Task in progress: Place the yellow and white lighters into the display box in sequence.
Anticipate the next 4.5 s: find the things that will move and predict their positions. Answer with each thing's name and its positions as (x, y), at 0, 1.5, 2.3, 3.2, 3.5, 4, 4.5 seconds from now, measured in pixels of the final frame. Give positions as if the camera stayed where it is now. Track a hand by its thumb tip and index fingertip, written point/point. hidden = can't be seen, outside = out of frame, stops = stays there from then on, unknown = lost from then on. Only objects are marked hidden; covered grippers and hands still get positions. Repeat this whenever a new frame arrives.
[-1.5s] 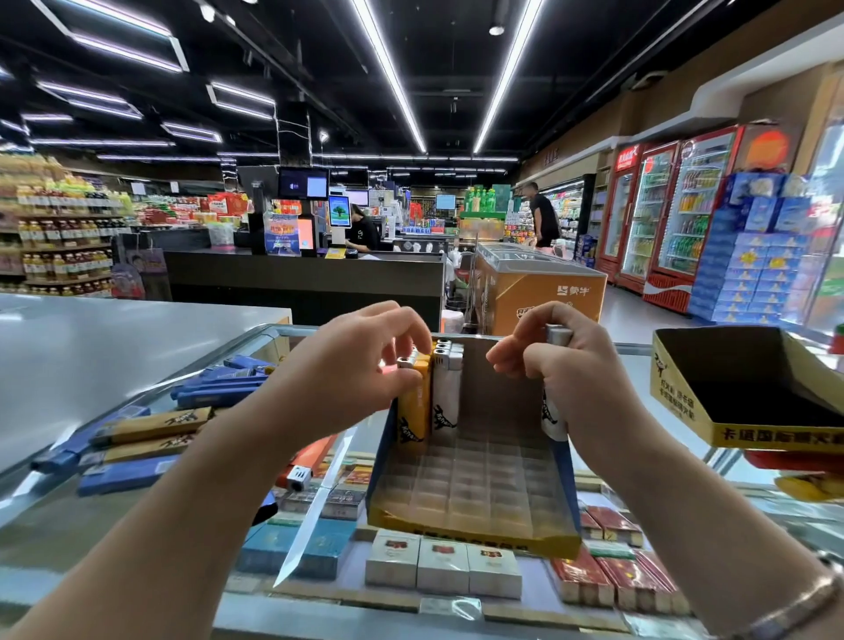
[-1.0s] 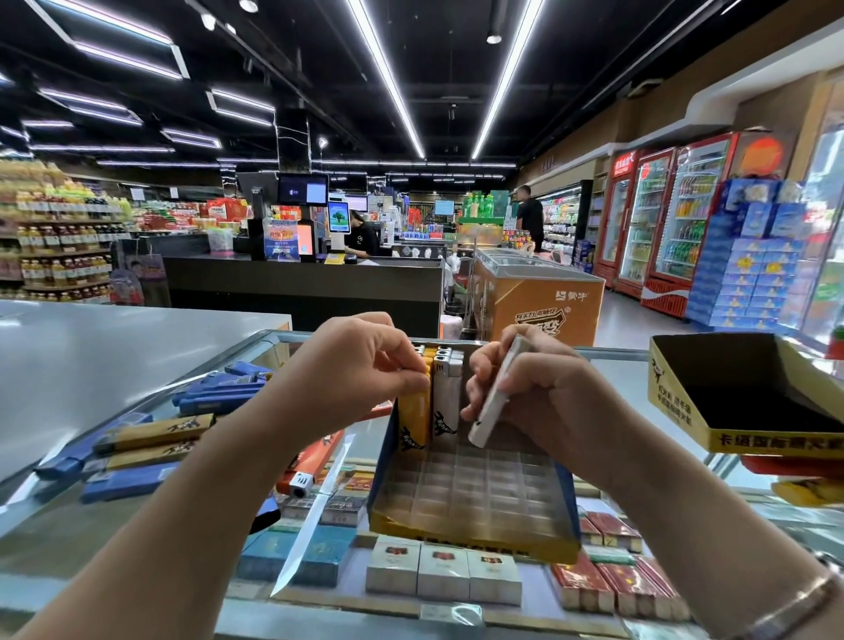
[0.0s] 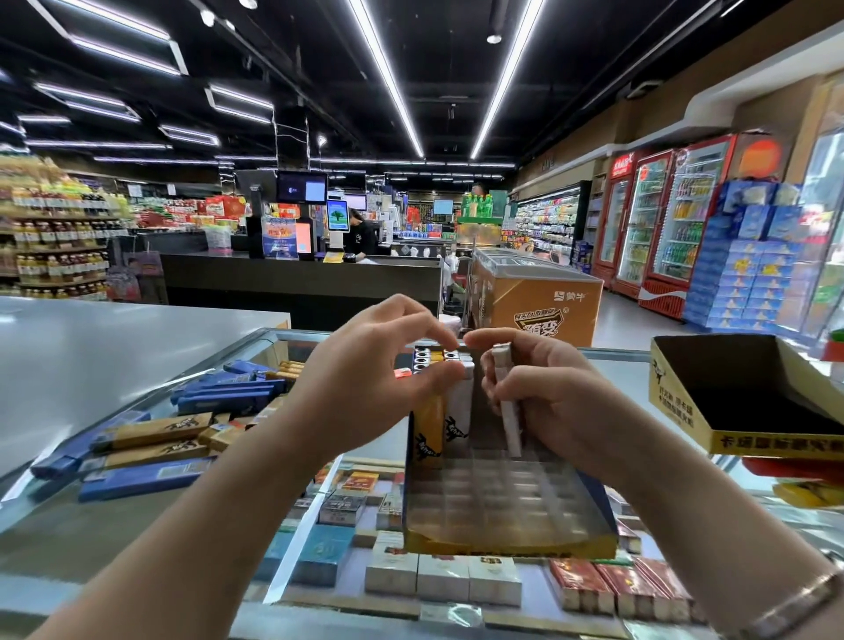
white lighter: (508, 400) (459, 409) stops
yellow lighter: hidden hidden (602, 431) (604, 380) (640, 399) (597, 403) (534, 384)
yellow lighter: hidden hidden hidden hidden (642, 416) (598, 420) (554, 374)
yellow lighter: hidden hidden (642, 469) (642, 469) (645, 468) (630, 448) (571, 357)
left hand: (476, 366)/(470, 352) (473, 377)/(479, 366) (468, 403)/(472, 358) (468, 400)/(471, 354) (468, 401)/(472, 355) (466, 401)/(470, 359) (496, 364)/(491, 331)
right hand: (489, 404)/(457, 348) (530, 386)/(516, 343) (621, 414)/(615, 403) (588, 410)/(603, 404) (628, 441)/(655, 438) (592, 451)/(592, 421) (513, 385)/(514, 352)

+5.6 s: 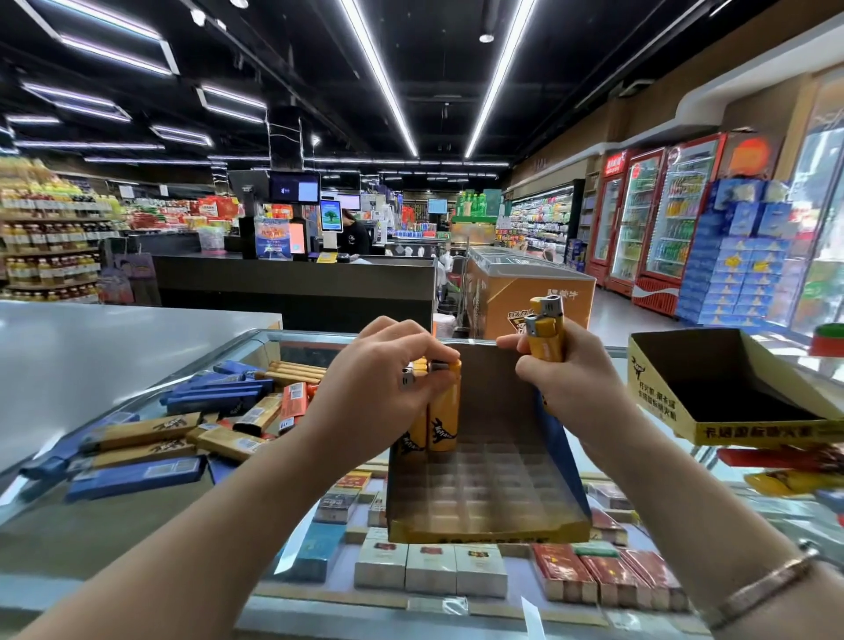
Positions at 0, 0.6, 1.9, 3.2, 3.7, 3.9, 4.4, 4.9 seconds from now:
yellow lighter: (444, 406) (443, 417) (442, 413) (442, 413) (442, 407) (430, 364) (411, 423) (407, 432)
yellow lighter: (539, 346) (538, 347) (450, 350) (411, 425) (411, 425) (411, 425) hidden hidden
yellow lighter: (553, 337) (548, 337) (523, 351) (518, 349) stops
left hand: (452, 373)/(460, 353) (454, 383)/(456, 373) (418, 333)/(428, 321) (467, 394)/(463, 354) (458, 369)/(466, 363) (421, 321)/(428, 304) (438, 394)/(447, 378) (435, 400)/(433, 396)
right hand: (512, 359)/(512, 350) (508, 360)/(512, 353) (485, 335)/(486, 369) (473, 340)/(488, 378) stops

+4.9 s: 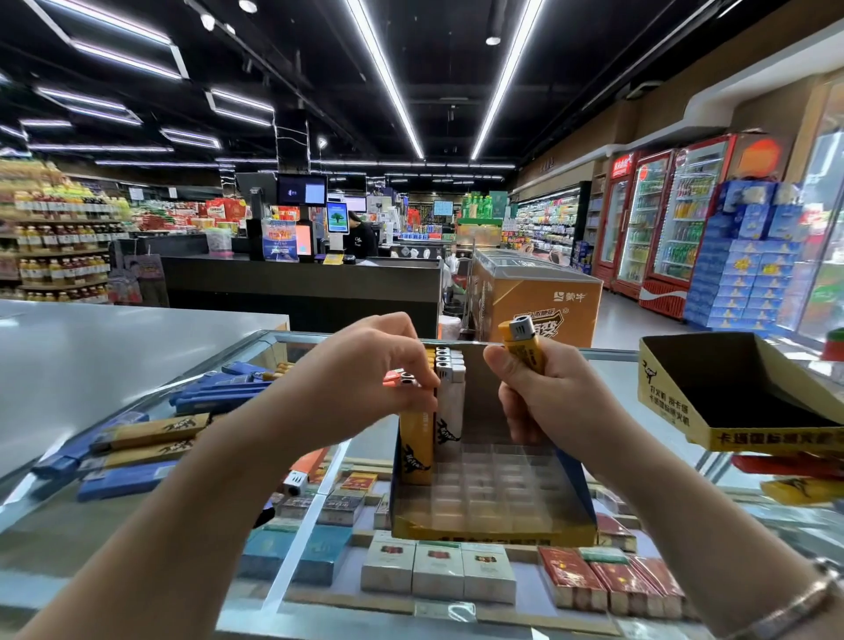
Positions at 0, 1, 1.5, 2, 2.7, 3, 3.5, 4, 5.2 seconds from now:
cardboard lighter display box with slotted tray: (491, 455) (491, 455) (494, 454) (489, 449) (482, 446) (431, 444) (415, 442) stops
yellow lighter: (524, 350) (476, 370) (428, 400) (418, 432) (412, 448) stops
white lighter: hidden hidden hidden hidden hidden hidden (504, 398) hidden (533, 406)
left hand: (445, 403)/(444, 399) (454, 347)/(478, 342) (421, 368)/(451, 346) (423, 389)/(446, 369) (472, 409)/(449, 331) (421, 374)/(424, 336) (360, 359)/(368, 328) (358, 355)/(371, 331) (356, 356)/(375, 336)
right hand: (485, 344)/(504, 385) (470, 403)/(460, 369) (504, 391)/(517, 337) (503, 392)/(517, 334) (537, 406)/(515, 337) (476, 384)/(479, 338) (509, 357)/(509, 363) (435, 388)/(437, 396) (511, 369)/(505, 361)

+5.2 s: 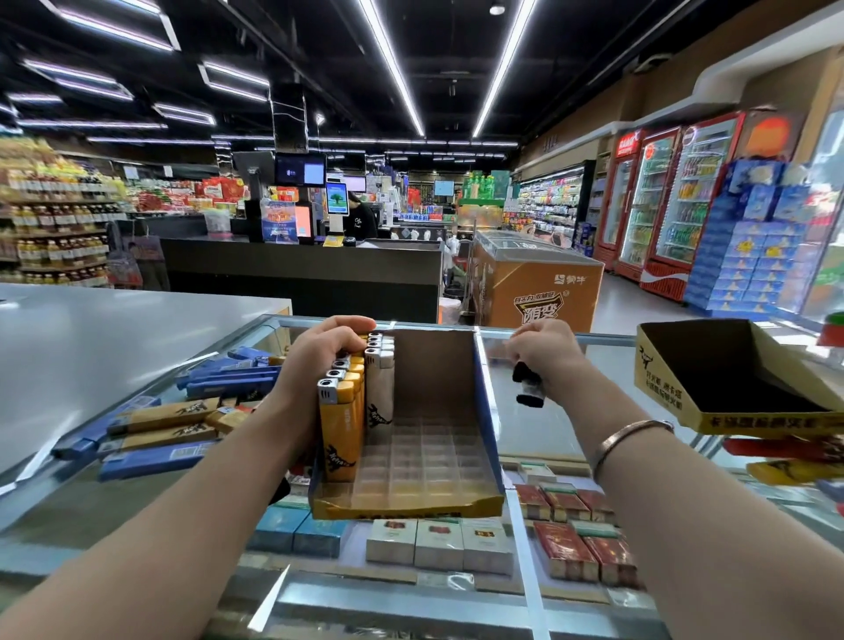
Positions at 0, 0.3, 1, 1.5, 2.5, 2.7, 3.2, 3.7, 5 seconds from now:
cardboard lighter display box with slotted tray: (411, 425) (450, 427) (482, 434) stops
white lighter: (527, 369) (550, 323) (469, 346) (446, 368) (450, 402) (449, 405) (449, 405) (449, 405) hidden
white lighter: (531, 391) (558, 368) (503, 408) (528, 394) (523, 396) (520, 378) (486, 365) (472, 344) (453, 392)
white lighter: hidden (552, 327) (485, 321) (517, 323) (517, 337) (536, 331) (526, 329) (526, 340) (538, 350)
left hand: (360, 343)/(379, 324) (394, 348)/(416, 331) (465, 307)/(469, 288) (460, 342)/(464, 325) (489, 325)/(465, 367) (508, 332)/(492, 351) (495, 374)/(501, 362) (477, 339)/(468, 295) (472, 358)/(486, 346)
right hand: (511, 355)/(505, 347) (524, 312)/(526, 284) (438, 333)/(448, 293) (475, 303)/(483, 285) (485, 304)/(486, 294) (506, 304)/(516, 283) (491, 287)/(503, 270) (489, 310)/(486, 296) (496, 300)/(500, 309)

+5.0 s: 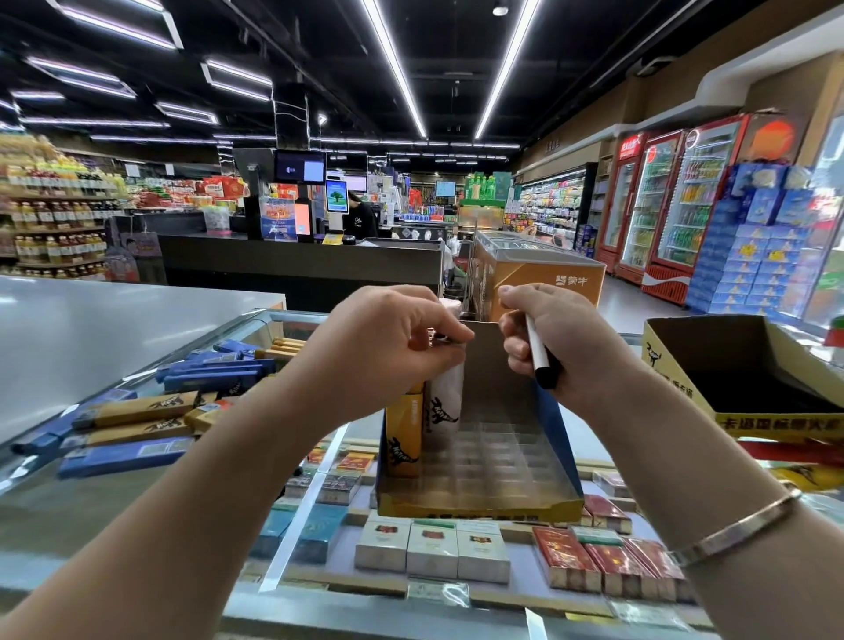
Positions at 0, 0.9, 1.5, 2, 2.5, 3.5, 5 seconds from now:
cardboard lighter display box with slotted tray: (477, 430) (477, 430) (477, 430) (474, 429) (474, 430) (460, 433) (353, 448)
white lighter: (446, 385) (437, 407) (434, 405) hidden hidden hidden hidden
white lighter: (539, 343) (508, 346) (458, 324) (452, 385) (437, 415) (480, 423) (480, 423)
yellow lighter: hidden hidden hidden (558, 372) (549, 374) (536, 377) hidden
left hand: (468, 349)/(483, 336) (469, 351)/(470, 353) (481, 338)/(469, 277) (467, 368)/(473, 343) (456, 377)/(467, 374) (394, 346)/(399, 350) (343, 325)/(352, 343)
right hand: (495, 290)/(498, 299) (483, 280)/(487, 307) (457, 320)/(448, 295) (505, 320)/(505, 319) (505, 340)/(498, 329) (548, 383)/(535, 362) (451, 377)/(455, 370)

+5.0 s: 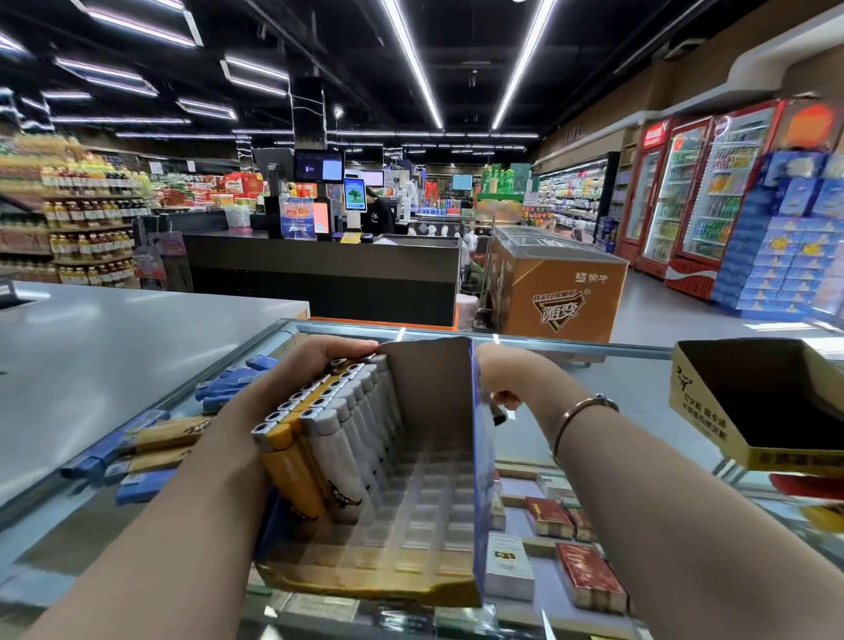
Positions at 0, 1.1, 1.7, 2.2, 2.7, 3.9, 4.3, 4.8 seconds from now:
cardboard lighter display box with slotted tray: (385, 475) (542, 465) (559, 478) (559, 478) (559, 478) (559, 478) (559, 478) (540, 461)
white lighter: (497, 410) (565, 379) (540, 409) (520, 396) (518, 457) (518, 471) stops
yellow lighter: hidden (653, 350) (660, 372) (636, 359) (618, 373) (580, 366) (581, 402) (544, 461)
left hand: (374, 353)/(383, 370) (491, 331)/(498, 347) (542, 396)/(545, 322) (553, 398)/(549, 348) (547, 429)/(536, 411) (532, 364)/(533, 324) (538, 379)/(548, 344) (525, 407)/(527, 381)
right hand: (476, 396)/(481, 390) (548, 342)/(535, 337) (574, 368)/(535, 353) (570, 307)/(555, 329) (551, 318)/(544, 347) (526, 385)/(503, 338) (523, 415)/(511, 360) (543, 381)/(528, 358)

